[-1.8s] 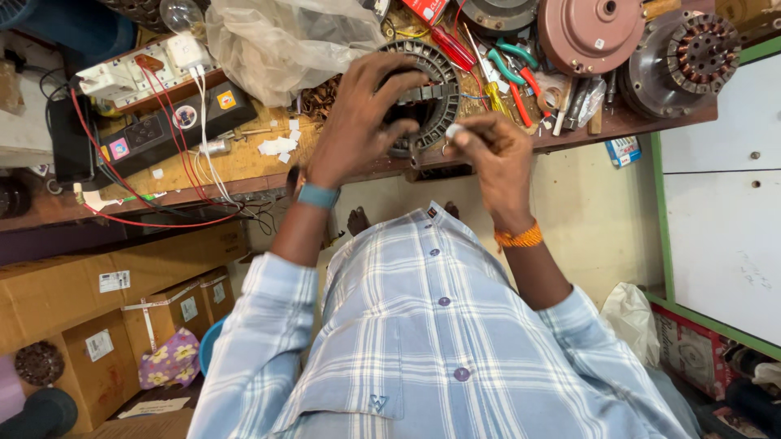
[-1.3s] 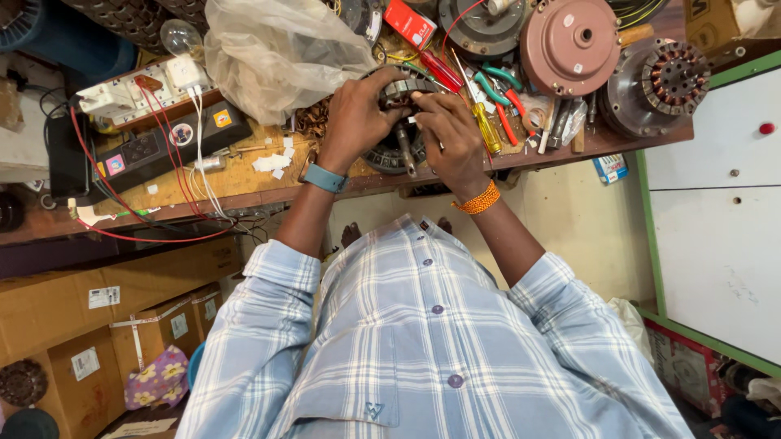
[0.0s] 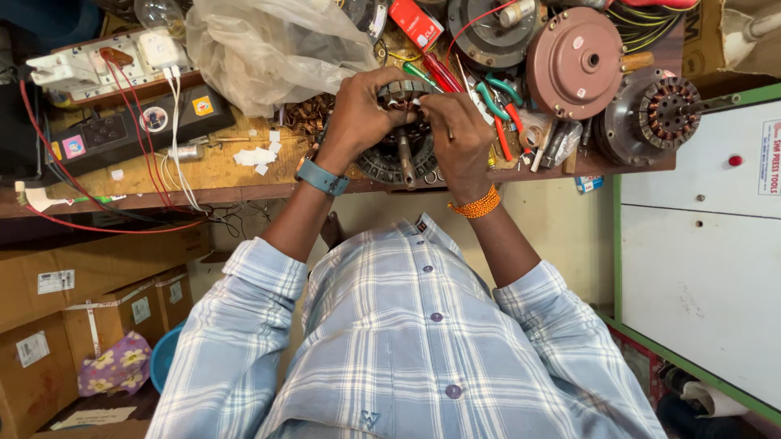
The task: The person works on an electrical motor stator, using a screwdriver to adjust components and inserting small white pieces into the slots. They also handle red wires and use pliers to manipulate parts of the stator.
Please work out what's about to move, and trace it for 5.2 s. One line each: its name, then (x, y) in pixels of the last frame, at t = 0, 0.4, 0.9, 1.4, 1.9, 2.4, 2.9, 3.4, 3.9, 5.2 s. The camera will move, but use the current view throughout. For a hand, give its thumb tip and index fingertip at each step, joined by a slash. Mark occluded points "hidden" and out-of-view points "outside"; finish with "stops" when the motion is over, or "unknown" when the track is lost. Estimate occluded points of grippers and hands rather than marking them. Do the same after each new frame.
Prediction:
copper-wound stator with shaft: (404, 95) (405, 104) (405, 110) (407, 115) (405, 125) (399, 145) (398, 145) (398, 144) (399, 142) (407, 135)
small white insulation piece: (416, 102) (418, 112) (417, 119) (415, 125) (413, 139) (411, 152) hidden hidden hidden hidden
green-handled screwdriver: (423, 77) (423, 77) (423, 77) (423, 77) (423, 77) (423, 77) (423, 77) (423, 77) (423, 77) (514, 118)
left hand: (412, 118)/(415, 87) (412, 124)/(412, 89) (410, 126)/(414, 105) (412, 135)/(416, 103) (404, 144)/(420, 111) (413, 160)/(398, 114) (416, 154)/(397, 128) (414, 158)/(395, 139) (395, 157)/(388, 132) (392, 154)/(394, 132)
right hand: (428, 107)/(427, 98) (428, 116)/(428, 107) (431, 124)/(429, 117) (432, 135)/(424, 126) (420, 145)/(421, 137) (413, 159)/(417, 121) (419, 157)/(417, 123) (427, 163)/(421, 120) (492, 143)/(484, 132) (503, 130)/(559, 83)

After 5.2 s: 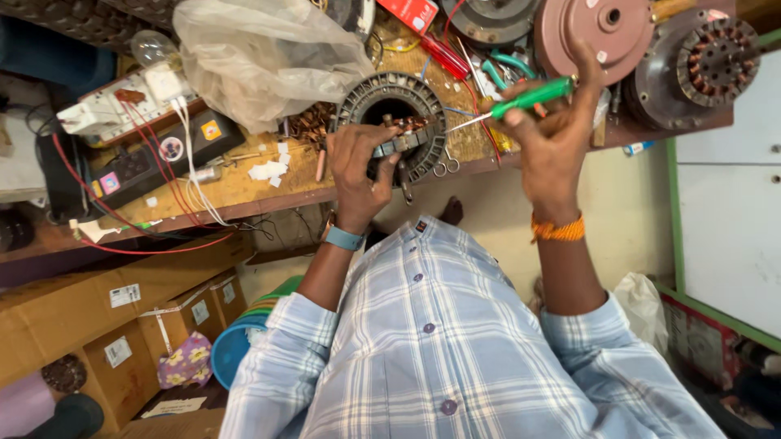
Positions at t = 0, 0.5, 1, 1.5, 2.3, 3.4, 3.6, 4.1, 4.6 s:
copper-wound stator with shaft: (398, 140) (404, 138) (413, 135) (405, 137) (410, 152) (403, 123) (397, 123) (400, 113) (401, 116)
green-handled screwdriver: (515, 104) (463, 161) (437, 179) (487, 143) (437, 127) (481, 128) (442, 116) (441, 135) (479, 114)
left hand: (395, 154)/(392, 132) (403, 162)/(393, 127) (414, 149)/(410, 119) (423, 156)/(397, 104) (428, 169)/(403, 112) (397, 143)/(403, 106) (395, 143)/(400, 104) (408, 137)/(408, 94) (406, 135)/(403, 97)
right hand: (506, 117)/(566, 55) (448, 167)/(483, 148) (420, 164)/(435, 155) (488, 132)/(502, 117) (465, 147)/(482, 128) (477, 131)/(489, 111) (433, 118)/(448, 96) (432, 128)/(439, 110) (492, 105)/(502, 88)

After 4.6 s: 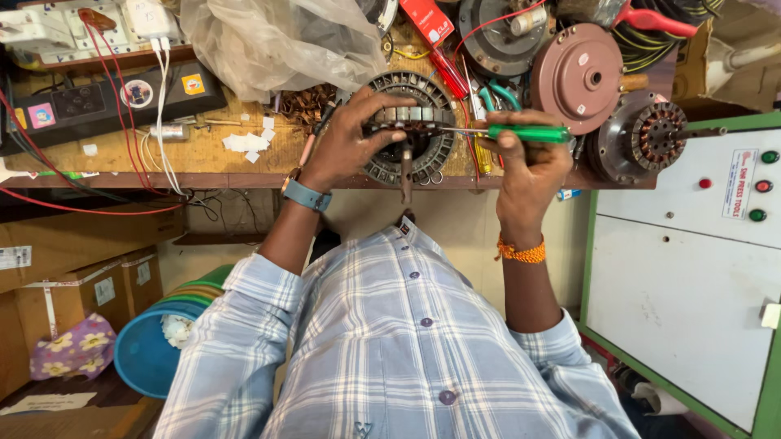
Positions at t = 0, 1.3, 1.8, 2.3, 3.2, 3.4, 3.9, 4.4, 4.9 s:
green-handled screwdriver: (510, 132) (477, 112) (530, 84) (415, 59) (458, 47) (491, 103) (453, 117) (456, 113) (517, 109)
left hand: (405, 138)/(412, 101) (411, 132)/(420, 95) (410, 134)/(421, 96) (401, 143)/(409, 87) (404, 145)/(405, 109) (408, 145)/(408, 108) (416, 135)/(417, 98) (426, 131)/(422, 91) (420, 134)/(425, 99)
right hand: (501, 128)/(512, 114) (463, 112)/(473, 96) (521, 79)/(522, 68) (428, 39)/(422, 46) (468, 27)/(462, 31) (472, 111)/(481, 90) (436, 121)/(448, 102) (452, 113)/(461, 98) (514, 101)/(517, 91)

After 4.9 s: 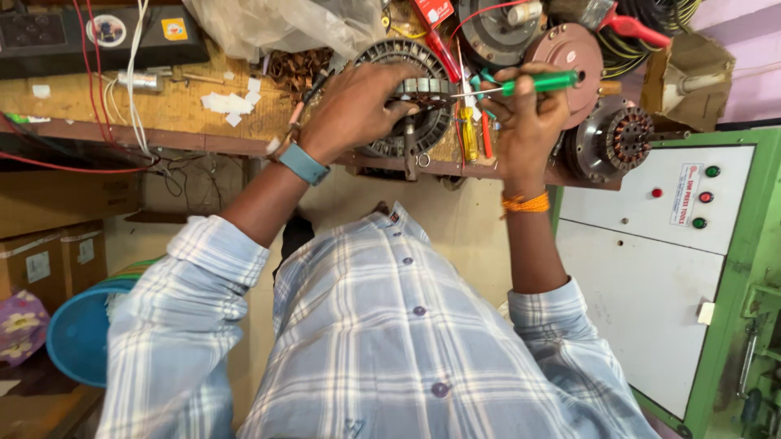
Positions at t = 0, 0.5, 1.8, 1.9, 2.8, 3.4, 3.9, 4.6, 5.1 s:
copper-wound stator with shaft: (416, 89) (414, 115) stops
green-handled screwdriver: (520, 85) hidden hidden hidden hidden hidden (435, 83) stops
steel scissors: (422, 157) (422, 157) (497, 192) (502, 194) (401, 164) (416, 165) (450, 148) (404, 172) (464, 180)
small white insulation piece: hidden hidden hidden (301, 111) (387, 119) (396, 127) (393, 112) (392, 128) (380, 113)
left hand: (415, 111)/(422, 75) (384, 126)/(366, 72) (261, 114)/(259, 100) (299, 117)/(296, 98) (382, 113)/(384, 115) (395, 120)/(391, 122) (398, 118)/(389, 90) (387, 124)/(388, 116) (374, 116)/(377, 100)
right hand: (511, 85)/(512, 76) (455, 112)/(459, 102) (457, 207)/(462, 194) (455, 213)/(458, 200) (391, 237)/(377, 202) (416, 234)/(407, 208) (412, 220)/(407, 180) (394, 250)/(381, 209) (438, 198)/(443, 167)

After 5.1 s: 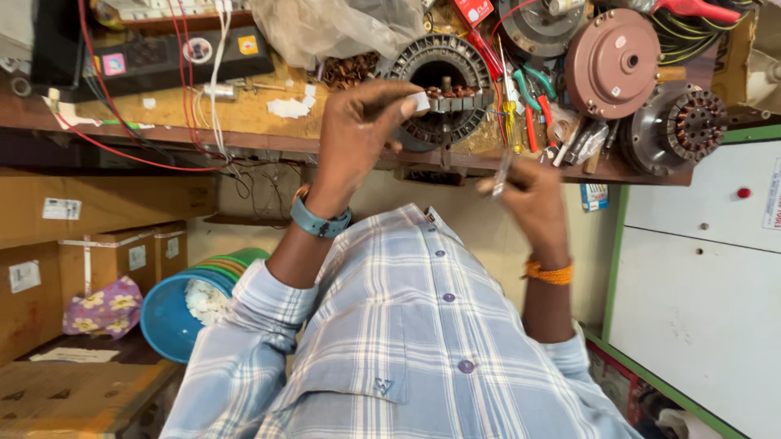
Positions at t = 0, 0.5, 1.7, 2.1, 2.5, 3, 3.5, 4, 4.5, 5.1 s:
steel scissors: (504, 168) (473, 146) (479, 137) stops
small white insulation piece: (419, 102) (418, 167) (421, 168) (420, 152) (402, 139) hidden hidden hidden (406, 165) (422, 185)
left hand: (412, 105)/(416, 91) (410, 164)/(413, 158) (415, 164)/(416, 165) (409, 156)/(409, 151) (407, 131)/(408, 123) (380, 129)/(389, 119) (371, 147)/(376, 139) (383, 161)/(384, 161) (400, 163)/(401, 154) (411, 191)/(418, 175)
right hand: (479, 188)/(484, 158) (477, 143)/(477, 125) (432, 175)/(438, 166) (429, 160)/(427, 157) (434, 154)/(428, 144) (424, 153)/(430, 135) (421, 169)/(431, 162) (415, 175)/(421, 165) (414, 167)/(418, 160) (430, 186)/(430, 184)

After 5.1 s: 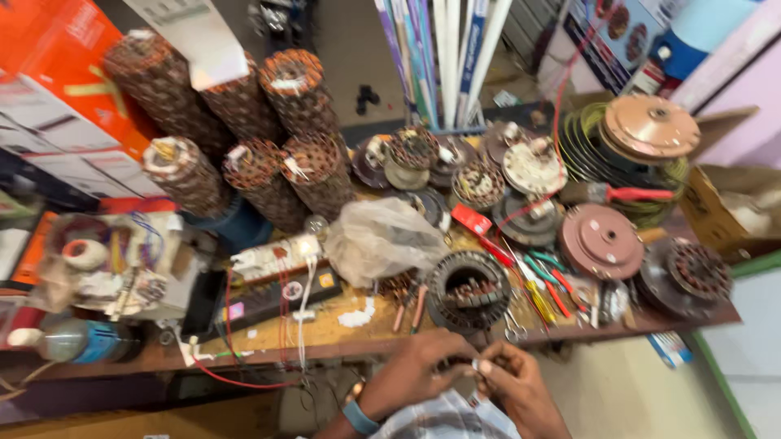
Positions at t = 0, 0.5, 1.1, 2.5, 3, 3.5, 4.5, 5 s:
copper-wound stator with shaft: (473, 294) (473, 294) (467, 285) (478, 272) (482, 274) (467, 278) (477, 281) (480, 280)
small white insulation piece: (476, 365) (508, 338) (545, 306) (489, 272) (494, 272) (484, 280) stops
left hand: (467, 371)/(469, 355) (505, 374)/(507, 327) (472, 295)/(470, 271) (474, 281)/(478, 258) (476, 283)/(486, 252) (476, 288)/(473, 262) (484, 293)/(480, 274) (486, 293)/(481, 276)
right hand: (484, 365)/(483, 363) (523, 343)/(523, 343) (547, 306)/(547, 301) (497, 273)/(496, 269) (505, 271)/(501, 269) (492, 279)/(491, 274) (496, 284)/(495, 282) (501, 284)/(494, 281)

